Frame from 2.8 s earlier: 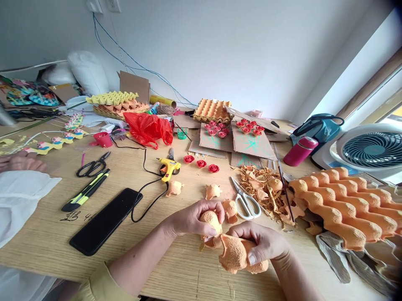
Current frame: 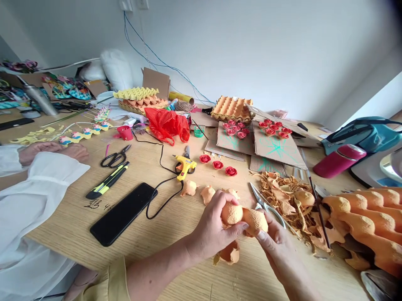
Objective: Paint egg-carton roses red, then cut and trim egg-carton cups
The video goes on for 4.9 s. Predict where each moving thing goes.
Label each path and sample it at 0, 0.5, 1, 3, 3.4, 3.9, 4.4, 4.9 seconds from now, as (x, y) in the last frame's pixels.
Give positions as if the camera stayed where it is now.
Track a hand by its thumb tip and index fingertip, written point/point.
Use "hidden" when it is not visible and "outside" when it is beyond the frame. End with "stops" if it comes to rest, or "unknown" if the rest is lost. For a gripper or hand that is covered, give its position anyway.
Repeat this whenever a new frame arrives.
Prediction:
orange egg-carton cup: (232, 213) (233, 221) (236, 227) (233, 274) (224, 252) (201, 210) (204, 215) (205, 212)
orange egg-carton cup: (255, 222) (258, 231) (263, 240) hidden (264, 281) (270, 237) (251, 235) (243, 233)
left hand: (246, 224)/(237, 208) (249, 236)/(238, 218) (252, 246)/(247, 223) outside/(256, 293) (229, 285)/(237, 267) (205, 216)/(207, 204) (212, 220)/(215, 213) (209, 216)/(214, 209)
right hand: (256, 231)/(249, 221) (266, 241)/(254, 235) (275, 247)/(258, 228) unknown

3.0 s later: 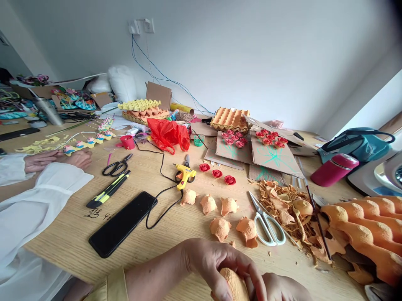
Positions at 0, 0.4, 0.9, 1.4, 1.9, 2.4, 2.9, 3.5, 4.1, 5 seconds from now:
orange egg-carton cup: (247, 230) (247, 230) (247, 230) (247, 230) (247, 230) (247, 230) (251, 227) (248, 227) (251, 226) (255, 225)
orange egg-carton cup: (233, 286) (224, 263) (201, 219) (204, 226) (205, 223) (203, 218) (203, 218) (201, 218) stops
orange egg-carton cup: hidden (266, 296) (267, 244) (248, 240) (241, 239) (239, 237) stops
left hand: outside (229, 296)/(236, 277) (204, 225)/(207, 213) (212, 230)/(214, 223) (209, 225)/(214, 218) (207, 217)/(211, 213) (207, 216)/(210, 213) (208, 214)/(211, 210) (163, 255)/(169, 239) (92, 238)/(85, 204)

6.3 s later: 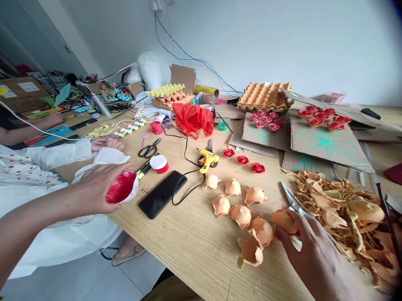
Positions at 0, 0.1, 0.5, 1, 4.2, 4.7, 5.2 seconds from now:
white dish of red paint: (122, 187) (130, 176) (187, 152) (225, 135) (222, 136) stops
red paint jar with white lid: (159, 164) (159, 164) hidden hidden (200, 135) (200, 137) (198, 132)
orange egg-carton cup: (285, 222) (286, 221) (290, 226) (282, 230) (310, 225) stops
left hand: (129, 196)/(137, 167) (138, 186)/(142, 157) unknown
right hand: (279, 226)/(286, 211) (281, 226)/(287, 211) (287, 231)/(291, 217) (282, 237)/(285, 219) unknown

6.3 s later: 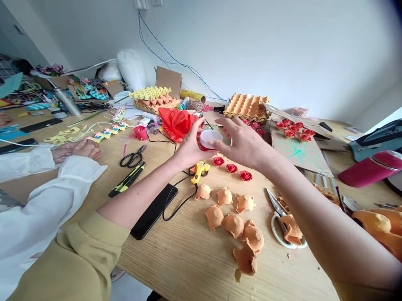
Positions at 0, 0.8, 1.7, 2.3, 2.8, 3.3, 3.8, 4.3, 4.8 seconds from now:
white-handled scissors: (280, 215) (280, 215) (280, 215) (280, 215) (282, 215) (324, 214) (300, 223) (333, 228) (261, 240)
red paint jar with white lid: (209, 140) hidden (193, 147) stops
orange egg-carton cup: (234, 224) (234, 224) (234, 224) (233, 208) (231, 209) (238, 207) (241, 212) stops
orange egg-carton cup: (291, 228) (291, 228) (301, 225) (263, 195) stops
orange egg-carton cup: (245, 258) (245, 258) (252, 258) (253, 244) (259, 238) (271, 232) (269, 228) stops
orange egg-carton cup: (253, 238) (253, 238) (253, 238) (263, 231) (271, 229) (290, 234) stops
right hand: (213, 142)/(215, 127) (279, 222)/(275, 209) (293, 226)/(297, 213) (281, 209)/(282, 205) (283, 224)/(291, 229) (329, 219)/(314, 215) (299, 228)/(286, 225) (340, 237)/(321, 239) (264, 247)/(258, 255)

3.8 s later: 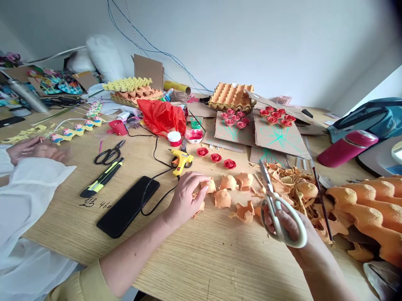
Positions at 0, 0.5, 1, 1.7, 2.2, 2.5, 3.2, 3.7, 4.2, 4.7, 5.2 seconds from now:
white-handled scissors: (275, 203) (303, 204) (238, 224) (235, 212) (240, 210) (246, 208) (256, 204) (251, 207) (252, 207) (248, 209) (261, 205)
orange egg-carton cup: (209, 185) (209, 185) (209, 185) (209, 185) (209, 185) (207, 186) (219, 187) (230, 180) stops
orange egg-carton cup: (228, 182) (228, 182) (228, 182) (225, 180) (234, 178) (243, 178) stops
orange egg-carton cup: (222, 199) (222, 199) (222, 199) (233, 196) (238, 194) (249, 193) stops
orange egg-carton cup: (244, 181) (244, 181) (244, 181) (243, 179) (251, 178) (258, 175) stops
orange egg-carton cup: (245, 212) (245, 212) (245, 212) (252, 207) (256, 208) (264, 210) stops
orange egg-carton cup: (199, 207) (199, 207) (199, 207) (199, 207) (199, 207) (199, 207) (199, 207) (199, 207) (199, 207) (222, 204) (239, 204)
orange egg-carton cup: (264, 215) (264, 215) (264, 215) (272, 217) (282, 225) stops
left hand: (206, 186)/(210, 183) (206, 189)/(213, 191) (191, 176)/(196, 176) (187, 173)/(192, 173) (190, 174)/(194, 174) (205, 193)/(205, 186) (218, 204)/(223, 188) (203, 181)/(207, 174) (189, 185)/(193, 183) (217, 209)/(221, 199) (217, 196)/(220, 183)
right hand: (272, 208)/(263, 207) (307, 212)/(294, 216) (238, 231)/(236, 239) (234, 212)/(236, 232) (240, 211)/(238, 234) (248, 206)/(237, 215) (257, 202)/(248, 206) (252, 204)/(241, 212) (254, 202)/(243, 210) (249, 208)/(243, 223) (265, 210)/(251, 215)

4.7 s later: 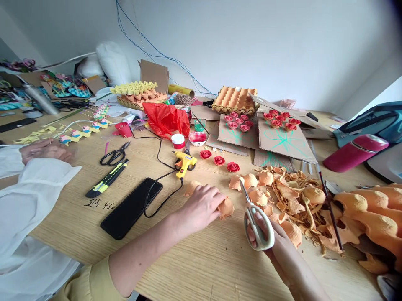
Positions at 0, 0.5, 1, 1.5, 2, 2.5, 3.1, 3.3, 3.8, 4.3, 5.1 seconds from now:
white-handled scissors: (252, 213) (266, 210) (268, 213) (250, 220) (244, 221) (244, 224) stops
orange egg-carton cup: (192, 188) (198, 187) (206, 186) (219, 192) (223, 205) (225, 209) (222, 209) (223, 207) (224, 209) (219, 209) (224, 206)
orange egg-carton cup: (225, 207) (243, 208) stops
left hand: (219, 212)/(224, 202) (220, 199)/(223, 186) (211, 193)/(214, 182) (216, 187)/(221, 184) (220, 199)/(225, 195) (221, 202)/(226, 200) (218, 199)/(225, 199) (219, 199)/(224, 196) (220, 201)/(226, 199) (217, 197)/(222, 199) (224, 221)/(227, 196)
right hand: (253, 212)/(247, 228) (270, 215)/(255, 220) (267, 218)/(251, 219) (240, 235)/(250, 239) (238, 234)/(245, 235) (238, 233)/(247, 239) (239, 234)/(249, 242) (239, 234)/(245, 233) (239, 234)/(252, 243) (238, 233)/(251, 244) (240, 230)/(253, 246)

